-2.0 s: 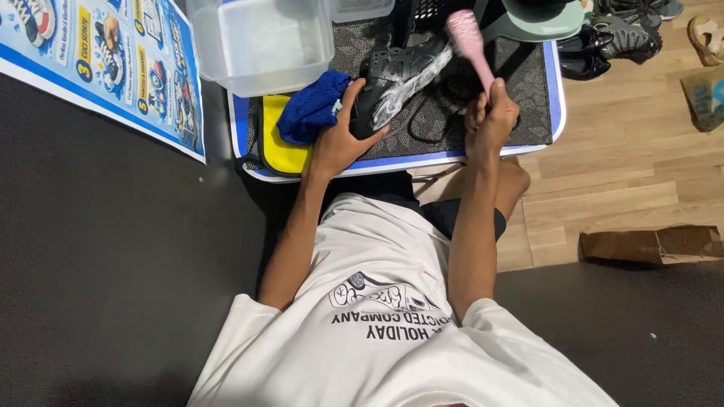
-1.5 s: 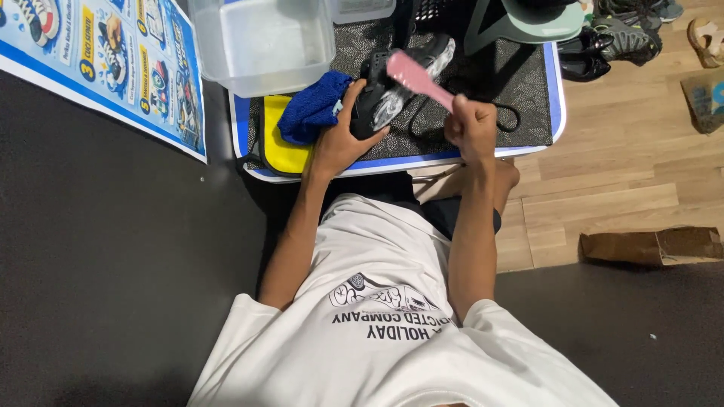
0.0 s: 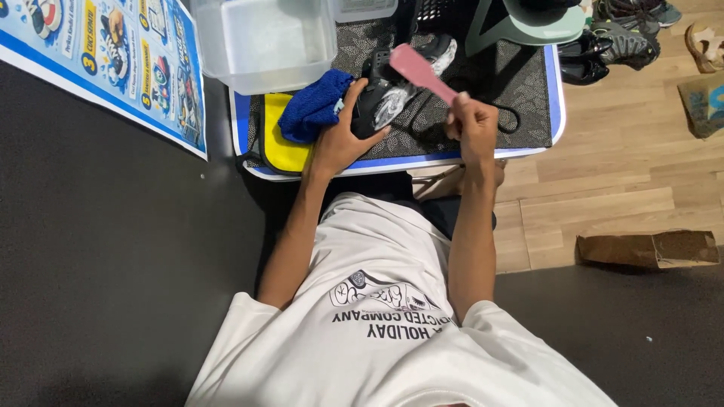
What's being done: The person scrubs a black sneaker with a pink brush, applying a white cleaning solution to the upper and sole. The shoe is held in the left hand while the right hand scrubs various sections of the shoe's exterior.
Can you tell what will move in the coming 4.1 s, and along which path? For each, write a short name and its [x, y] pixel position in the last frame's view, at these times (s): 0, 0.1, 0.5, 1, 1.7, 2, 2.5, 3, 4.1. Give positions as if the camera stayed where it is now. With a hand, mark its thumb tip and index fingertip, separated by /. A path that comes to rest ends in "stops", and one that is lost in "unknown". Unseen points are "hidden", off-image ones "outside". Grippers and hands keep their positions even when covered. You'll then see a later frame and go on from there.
pink scrub brush: [428, 77] [449, 63] [423, 82] [433, 72] [465, 82] [471, 76] [468, 75] [446, 92] [432, 97]
right hand: [468, 91]/[454, 122] [479, 90]/[460, 119] [455, 99]/[444, 130] [466, 95]/[451, 120] [506, 93]/[486, 88] [514, 89]/[493, 84] [512, 89]/[489, 88] [486, 93]/[458, 99] [463, 100]/[447, 112]

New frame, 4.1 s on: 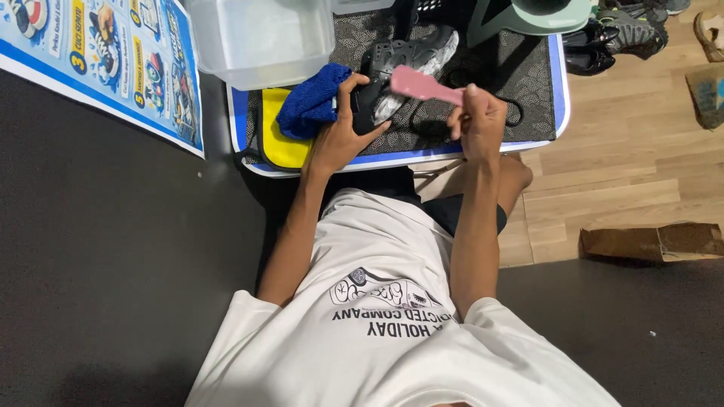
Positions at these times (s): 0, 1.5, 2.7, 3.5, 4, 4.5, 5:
pink scrub brush: [433, 89] [478, 54] [439, 95] [443, 93] [489, 62] [487, 62] [476, 66]
right hand: [465, 92]/[449, 105] [509, 79]/[495, 97] [470, 99]/[461, 109] [478, 91]/[468, 105] [528, 87]/[509, 89] [524, 92]/[505, 93] [517, 91]/[493, 95]

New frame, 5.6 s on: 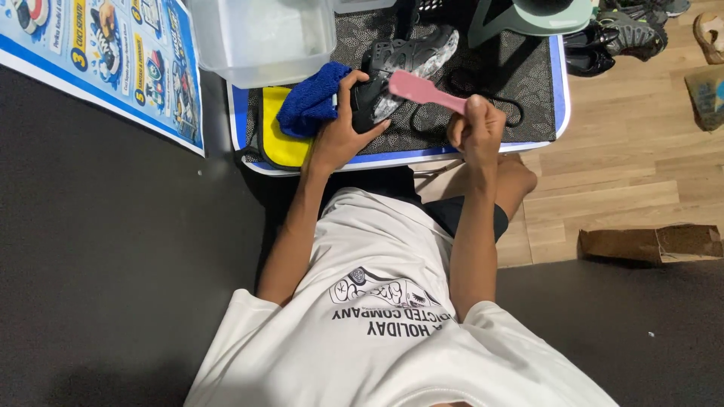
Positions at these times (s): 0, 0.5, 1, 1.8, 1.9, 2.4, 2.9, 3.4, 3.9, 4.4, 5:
pink scrub brush: [431, 94] [447, 87] [473, 64] [459, 73] [474, 64] [487, 68] [487, 74] [488, 72] [491, 60] [480, 56] [480, 62]
right hand: [476, 98]/[462, 116] [484, 94]/[477, 116] [508, 89]/[483, 95] [504, 85]/[483, 94] [513, 85]/[494, 91] [520, 95]/[508, 81] [524, 97]/[510, 86] [531, 96]/[510, 86] [527, 91]/[513, 75] [505, 92]/[499, 80] [501, 97]/[499, 88]

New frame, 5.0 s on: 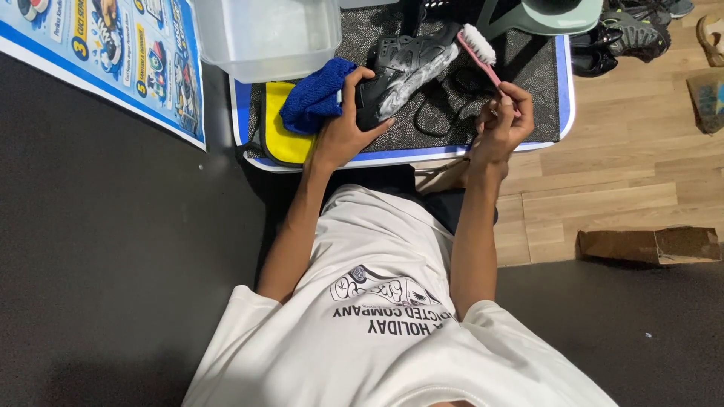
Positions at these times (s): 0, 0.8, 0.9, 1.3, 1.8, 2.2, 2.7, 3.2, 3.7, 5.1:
pink scrub brush: [485, 61] [503, 56] [504, 53] [492, 50] [479, 59] [440, 90] [422, 104] [475, 60] [479, 58] [427, 105]
right hand: [505, 97]/[504, 87] [519, 99]/[516, 89] [527, 96]/[516, 80] [518, 81]/[509, 70] [510, 83]/[497, 76] [475, 97]/[465, 95] [459, 99]/[448, 99] [499, 85]/[489, 80] [507, 85]/[495, 80] [462, 103]/[451, 104]

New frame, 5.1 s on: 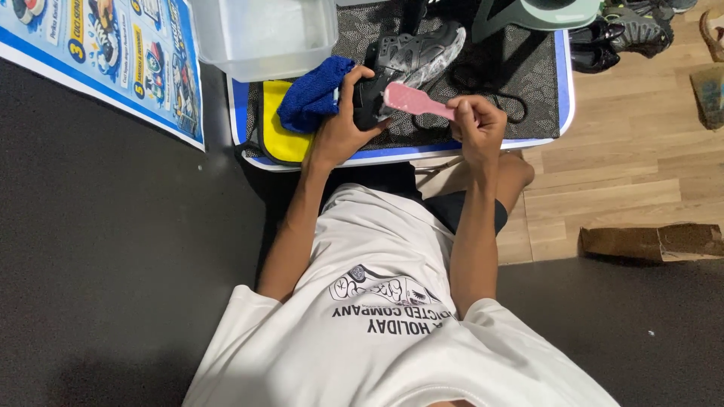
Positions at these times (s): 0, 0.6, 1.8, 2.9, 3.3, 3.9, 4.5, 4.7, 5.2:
pink scrub brush: [427, 104] [431, 102] [455, 81] [484, 59] [458, 74] [424, 113] [459, 77] [476, 64] [490, 48]
right hand: [461, 101]/[451, 103] [466, 100]/[454, 104] [495, 92]/[480, 94] [516, 86]/[499, 86] [497, 91]/[481, 96] [464, 103]/[453, 109] [501, 89]/[483, 92] [514, 88]/[495, 88] [519, 83]/[505, 78]

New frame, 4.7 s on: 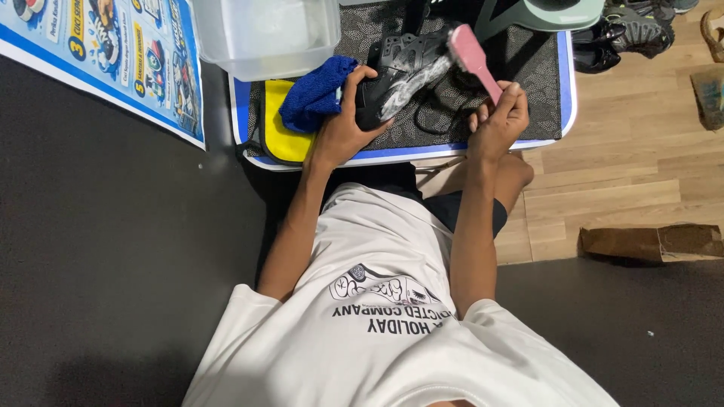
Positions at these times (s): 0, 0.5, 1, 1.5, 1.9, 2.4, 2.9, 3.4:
pink scrub brush: [477, 63] [492, 47] [483, 49] [483, 55] [489, 48] [480, 52] stops
right hand: [516, 87]/[496, 88] [521, 83]/[506, 77] [509, 79]/[495, 76] [515, 84]/[501, 79] [515, 80]/[502, 73] [508, 80]/[492, 80] [503, 81]/[488, 80] [501, 84]/[487, 81]

